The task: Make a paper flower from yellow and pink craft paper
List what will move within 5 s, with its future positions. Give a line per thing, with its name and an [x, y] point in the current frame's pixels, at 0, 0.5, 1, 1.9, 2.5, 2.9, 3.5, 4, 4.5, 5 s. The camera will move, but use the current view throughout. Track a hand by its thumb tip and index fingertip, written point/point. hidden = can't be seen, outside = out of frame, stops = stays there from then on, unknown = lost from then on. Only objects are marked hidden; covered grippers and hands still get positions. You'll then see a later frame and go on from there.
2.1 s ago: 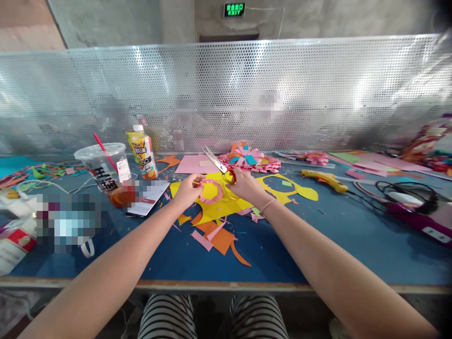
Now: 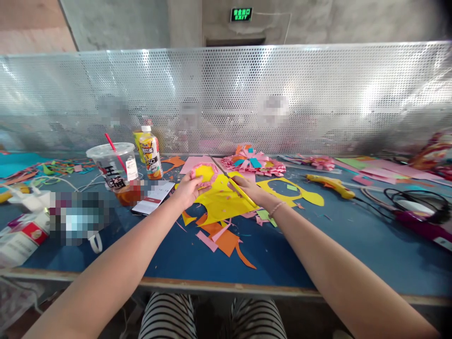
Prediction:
pink paper flower with yellow center: [205, 174] [205, 174] [205, 175] [202, 176] [203, 175] [203, 177] [212, 182] [214, 184] [216, 182] [218, 181]
scissors with yellow and red handles: [228, 177] [225, 176] [225, 176] [223, 176] [232, 171] [231, 175] [241, 164] [240, 163] [245, 163] [245, 164]
left hand: [206, 178]/[200, 174] [205, 178]/[201, 174] [206, 179]/[202, 176] [203, 179]/[199, 175] [205, 179]/[200, 173] [207, 184]/[201, 175] [210, 188]/[206, 181] [214, 189]/[211, 180] [214, 186]/[211, 179] [213, 183]/[210, 179]
right hand: [227, 184]/[228, 185] [227, 186]/[223, 184] [226, 187]/[223, 184] [223, 185]/[234, 191] [228, 180]/[234, 181] [228, 180]/[231, 180] [226, 180]/[235, 176] stops

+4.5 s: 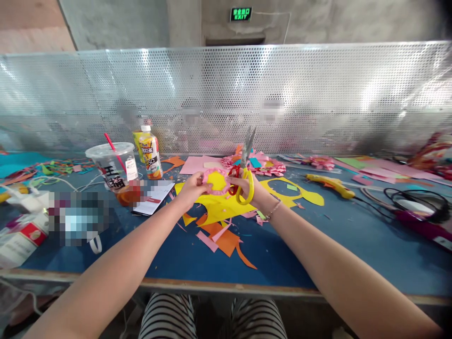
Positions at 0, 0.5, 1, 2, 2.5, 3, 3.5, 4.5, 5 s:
scissors with yellow and red handles: [245, 163] [245, 163] [236, 167] [236, 166] [233, 169] [238, 164] stops
right hand: [225, 178]/[235, 178] [225, 178]/[235, 177] [223, 183]/[230, 183] [223, 182]/[230, 181] [221, 185]/[227, 183] [223, 181]/[232, 178] stops

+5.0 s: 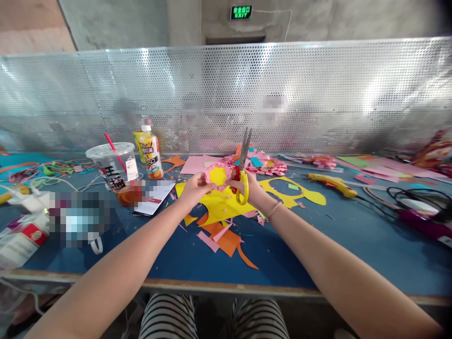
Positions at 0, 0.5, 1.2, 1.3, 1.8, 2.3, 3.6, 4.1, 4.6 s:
pink paper flower with yellow center: [218, 176] [216, 177] [218, 176] [219, 176] [216, 176] [215, 176] [215, 176] [214, 176] [201, 170]
scissors with yellow and red handles: [242, 164] [240, 164] [242, 164] [243, 163] [243, 164] [243, 164] [243, 165] [242, 169] [227, 176]
left hand: [217, 185]/[211, 180] [216, 184]/[210, 181] [216, 184]/[211, 180] [217, 186]/[212, 180] [214, 184]/[209, 180] [213, 183]/[209, 180] [213, 184]/[208, 181] [214, 179]/[210, 178] [201, 168]/[197, 166]
right hand: [226, 181]/[234, 178] [224, 182]/[233, 179] [226, 181]/[233, 178] [226, 181]/[233, 178] [227, 175]/[232, 177] [225, 180]/[233, 180] [224, 183]/[231, 183] [221, 182]/[230, 184] [222, 183]/[225, 182]

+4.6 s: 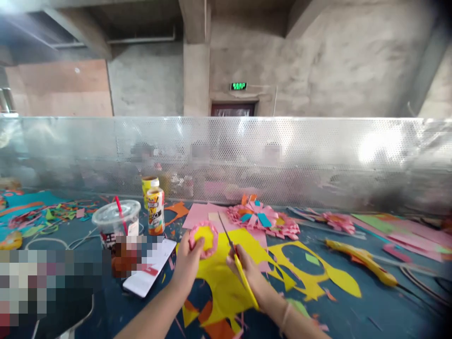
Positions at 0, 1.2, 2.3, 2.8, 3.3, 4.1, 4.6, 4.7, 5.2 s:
pink paper flower with yellow center: [203, 239] [204, 243] [208, 247] [205, 246] [212, 263] [216, 263] [220, 255] [221, 256] [224, 262]
scissors with yellow and red handles: [232, 247] [234, 251] [235, 253] [237, 254] [238, 251] [242, 252] stops
left hand: [203, 238]/[200, 232] [203, 239]/[201, 235] [207, 244]/[206, 237] [206, 243]/[204, 238] [210, 254]/[207, 239] [212, 253]/[210, 245] [218, 252]/[214, 254] [217, 252]/[214, 254] [216, 258]/[218, 256]
right hand: [226, 258]/[230, 254] [225, 264]/[240, 273] [226, 264]/[233, 273] [226, 262]/[246, 274] [242, 263]/[247, 259] [224, 264]/[223, 262] [228, 252]/[229, 252] [229, 253]/[230, 253] [234, 261]/[231, 256]

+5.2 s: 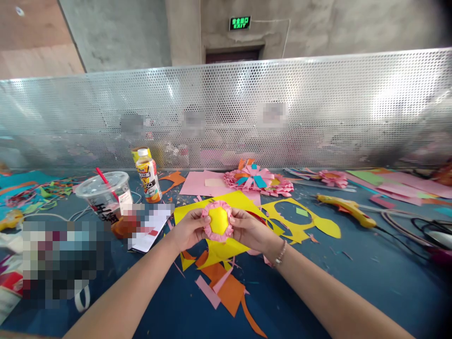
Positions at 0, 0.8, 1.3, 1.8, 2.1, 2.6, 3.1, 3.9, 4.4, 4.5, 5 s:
pink paper flower with yellow center: [218, 221] [211, 225] [205, 220] [211, 233] stops
scissors with yellow and red handles: [237, 211] [237, 211] [230, 213] [236, 216] [241, 216] [264, 200] [262, 206] [268, 200] [270, 196] [269, 194] [278, 177]
yellow paper sheet with cut-out holes: [289, 220] [289, 220] [289, 220] [289, 220] [289, 220] [289, 220] [289, 220] [288, 220] [289, 220] [289, 218] [272, 198]
left hand: [210, 218]/[212, 217] [211, 217]/[211, 214] [203, 213]/[203, 208] [209, 224]/[211, 220] [209, 223]/[211, 220] [209, 223]/[211, 221] stops
right hand: [228, 219]/[226, 215] [219, 221]/[219, 222] [230, 219]/[227, 215] [239, 224]/[242, 218] [248, 224]/[248, 217] [268, 210]/[271, 197] [267, 211]/[272, 208] [269, 210]/[278, 203] [276, 210]/[283, 199] [278, 207]/[283, 197] [269, 185]/[277, 177]

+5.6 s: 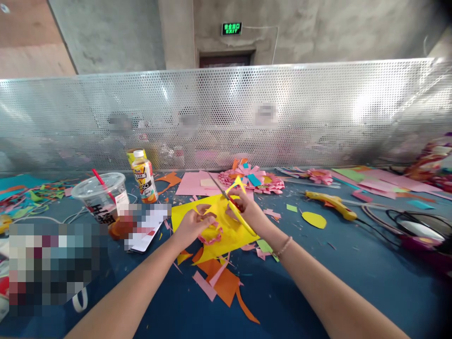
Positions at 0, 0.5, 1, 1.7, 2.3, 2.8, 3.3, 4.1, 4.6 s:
scissors with yellow and red handles: [229, 200] [226, 198] [245, 197] [249, 188] [266, 188] [253, 193] [236, 199] [248, 194] [248, 194]
yellow paper sheet with cut-out holes: [226, 207] [217, 208] [215, 206] [224, 204] [229, 194] [222, 197] [214, 201] [218, 201] [214, 198]
left hand: [214, 217]/[212, 208] [208, 213]/[206, 216] unknown
right hand: [226, 210]/[228, 196] [226, 209]/[227, 195] [236, 203]/[237, 196] [240, 198]/[243, 190] [245, 194]/[248, 191] [235, 200]/[235, 194] [224, 210]/[221, 209] [237, 200]/[237, 196] [235, 203]/[234, 192]

